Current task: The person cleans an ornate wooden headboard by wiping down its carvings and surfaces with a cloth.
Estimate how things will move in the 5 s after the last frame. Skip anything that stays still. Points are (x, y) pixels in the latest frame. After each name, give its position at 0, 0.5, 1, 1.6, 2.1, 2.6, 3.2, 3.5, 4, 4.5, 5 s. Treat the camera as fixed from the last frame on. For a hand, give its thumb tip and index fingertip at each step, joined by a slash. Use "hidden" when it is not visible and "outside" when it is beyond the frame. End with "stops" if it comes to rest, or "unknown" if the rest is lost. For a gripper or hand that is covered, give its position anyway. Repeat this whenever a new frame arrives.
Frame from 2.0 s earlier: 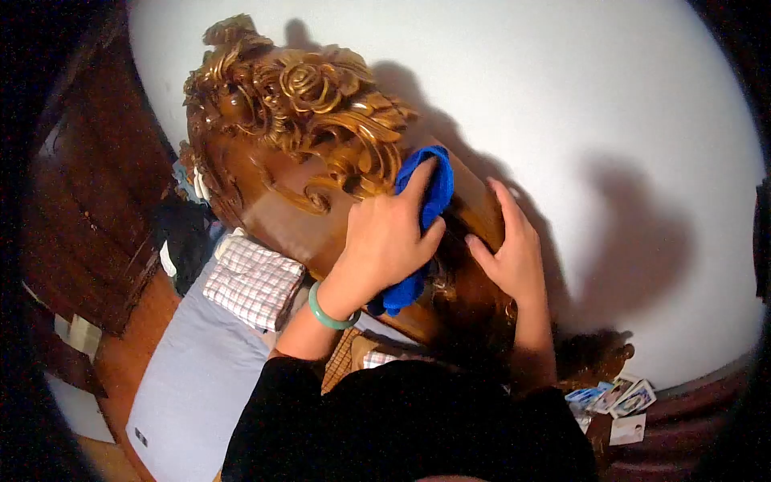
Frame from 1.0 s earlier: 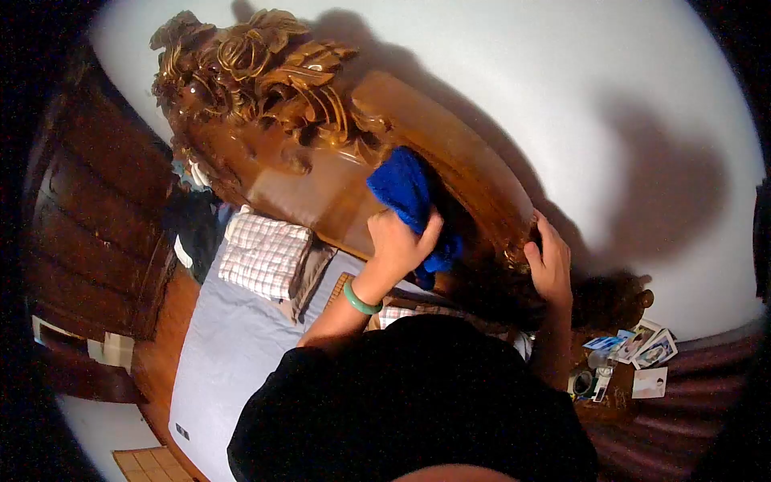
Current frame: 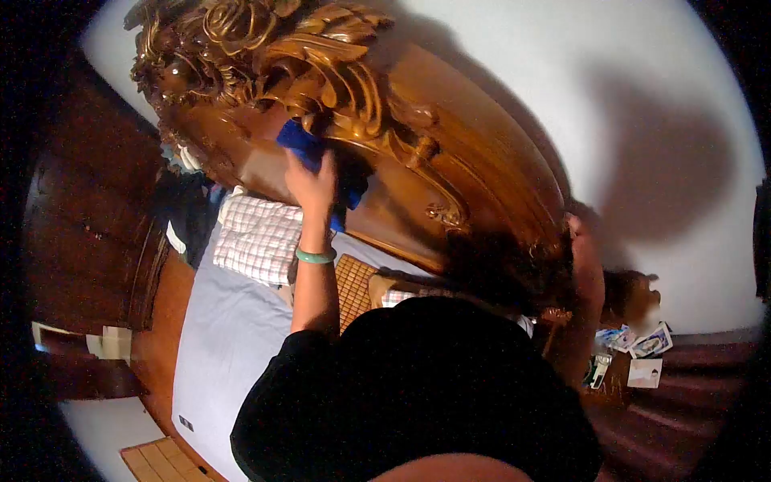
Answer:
blue cleaning cloth: (331, 163) (343, 185) (433, 209) (443, 231) (455, 246) (439, 246) (439, 272) (443, 241) (459, 294) (480, 327) (509, 274)
left hand: (328, 151)/(300, 140) (361, 176)/(345, 157) (432, 218)/(443, 204) (430, 238)/(447, 227) (463, 264)/(451, 241) (448, 254)/(434, 229) (441, 265)/(434, 251) (452, 255)/(438, 244) (462, 280)/(466, 267) (489, 321)/(496, 307) (507, 290)/(510, 279)
right hand: (576, 236)/(567, 216) (580, 241)/(574, 237) (595, 230)/(587, 232) (572, 229)/(563, 236) (574, 230)/(571, 233) (580, 228)/(578, 238) (581, 230)/(578, 227) (580, 232)/(577, 230) (586, 254)/(585, 246) (511, 331)/(520, 320) (571, 287)/(578, 278)

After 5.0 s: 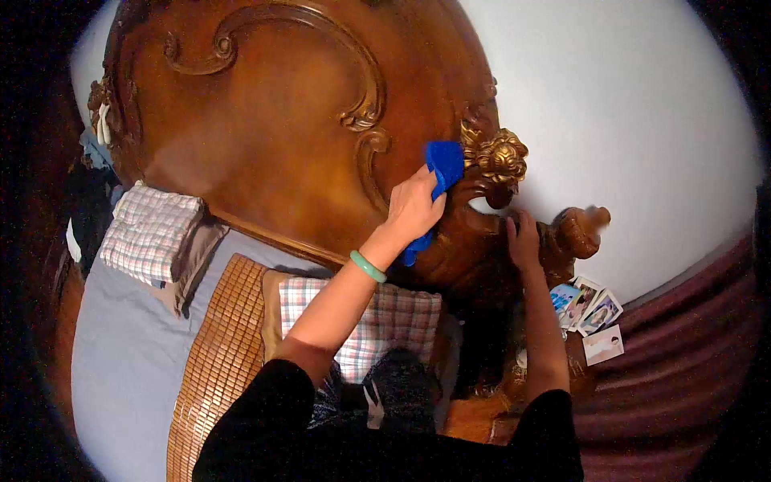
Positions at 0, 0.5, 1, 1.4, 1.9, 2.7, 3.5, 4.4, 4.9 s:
blue cleaning cloth: (441, 171) (449, 164) (429, 179) (446, 158) (445, 137) (446, 124) (463, 158) (432, 165) (457, 201)
left hand: (441, 194)/(443, 178) (455, 194)/(453, 180) (432, 177)/(438, 167) (449, 180)/(448, 170) (441, 160)/(441, 148) (442, 131)/(440, 120) (452, 168)/(468, 146) (466, 132)/(496, 101) (485, 173)/(488, 155)

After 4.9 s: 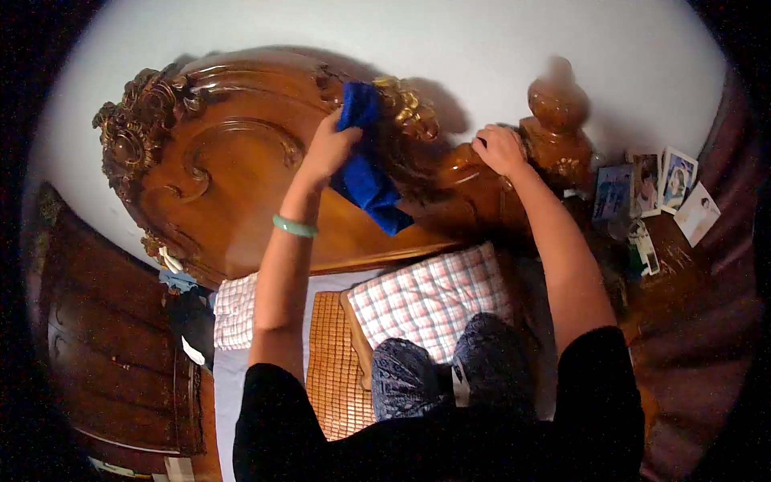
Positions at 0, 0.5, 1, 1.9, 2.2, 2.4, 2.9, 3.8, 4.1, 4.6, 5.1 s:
blue cleaning cloth: (364, 166) (446, 264) (420, 166) (415, 174) (450, 159) (466, 147) (497, 161) (519, 190) (523, 181) (529, 186) (516, 175)
left hand: (363, 131)/(366, 113) (422, 229)/(430, 225) (379, 289)/(386, 280) (386, 363)/(394, 356) (389, 366)/(397, 360) (385, 364)/(392, 358) (375, 385)/(382, 379) (349, 83)/(349, 58) (378, 78)/(369, 76) stops
right hand: (475, 142)/(482, 141) (481, 256)/(434, 251) (415, 147)/(428, 134) (399, 139)/(417, 137) (422, 175)/(427, 162) (470, 167)/(458, 160) (503, 185)/(494, 173) (512, 186)/(528, 165) (508, 206)/(516, 182) (512, 195)/(535, 175) (510, 180)/(517, 178)

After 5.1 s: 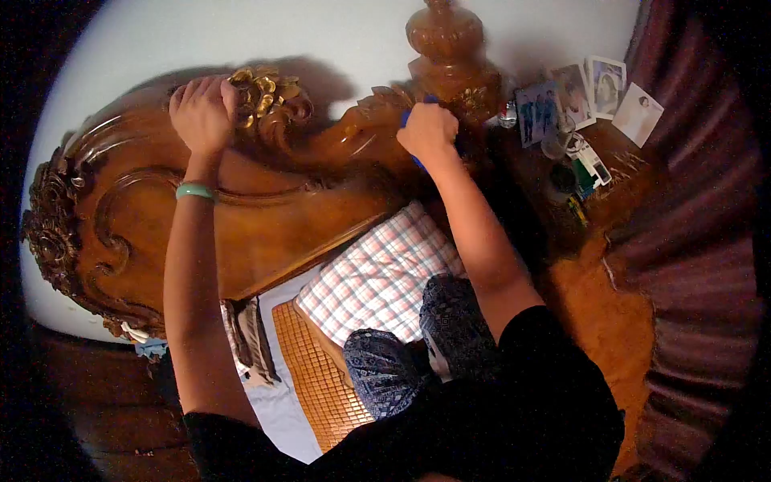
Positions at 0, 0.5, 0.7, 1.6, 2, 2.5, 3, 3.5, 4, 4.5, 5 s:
blue cleaning cloth: (416, 123) (434, 149) (429, 129) (436, 148) (451, 149) (420, 141) (469, 94) (466, 87) (484, 91) (487, 87) (454, 54)
right hand: (410, 130)/(419, 127) (415, 161)/(438, 140) (410, 143)/(433, 125) (413, 152)/(436, 139) (421, 154)/(433, 138) (402, 161)/(419, 138) (424, 111)/(431, 83) (444, 115)/(429, 90) (488, 57)/(497, 51) (488, 62)/(496, 57) (418, 22)/outside

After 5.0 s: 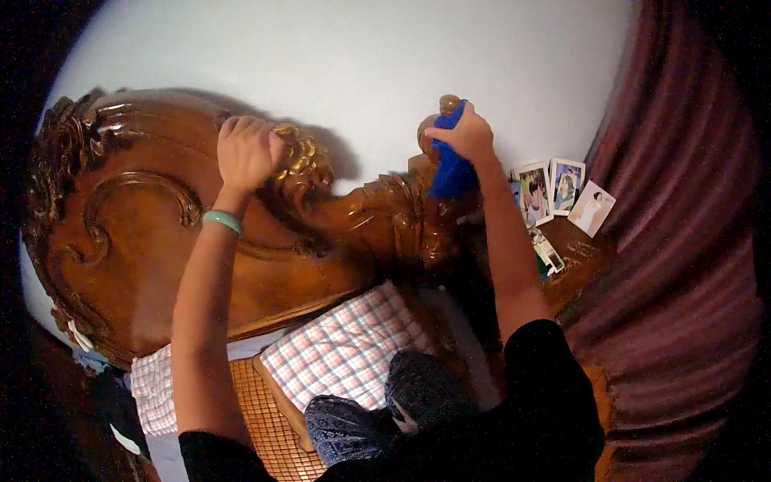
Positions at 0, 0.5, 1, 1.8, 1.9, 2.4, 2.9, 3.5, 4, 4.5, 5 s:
blue cleaning cloth: (453, 159) (458, 143) (440, 147) (436, 207) (439, 212) (416, 270) (444, 248) (436, 251) stops
right hand: (433, 127)/(462, 105) (437, 118)/(460, 107) (405, 125)/(411, 122) (424, 226)/(427, 202) (421, 239)/(424, 216) (418, 272)/(428, 258) (426, 257)/(438, 249) (425, 264)/(436, 251) (420, 266)/(437, 258) (428, 259)/(444, 247) (427, 260)/(444, 253)

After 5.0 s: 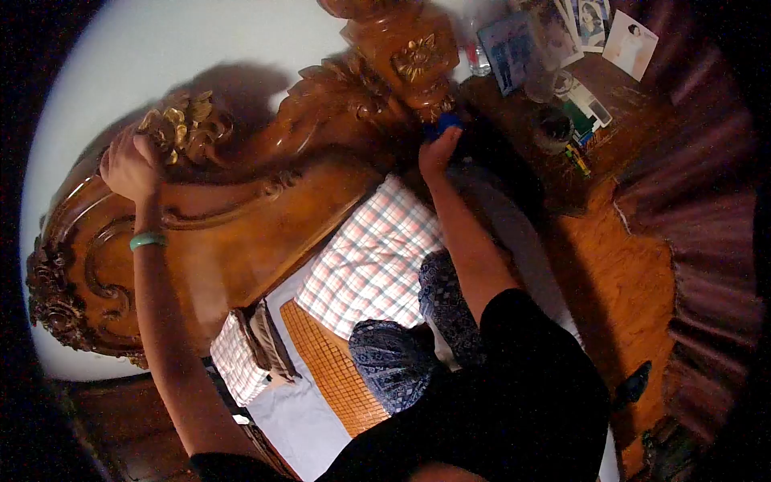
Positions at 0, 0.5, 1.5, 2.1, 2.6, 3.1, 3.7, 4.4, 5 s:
blue cleaning cloth: (445, 124) (445, 119) (460, 115) (468, 111) (428, 146) (429, 132) (408, 117) (436, 130) (459, 112)
right hand: (431, 136)/(449, 122) (434, 131)/(447, 117) (459, 137)/(465, 115) (462, 135)/(464, 117) (423, 165)/(425, 149) (410, 158)/(415, 133) (387, 137)/(391, 113) (417, 147)/(420, 124) (446, 95)/(442, 75)

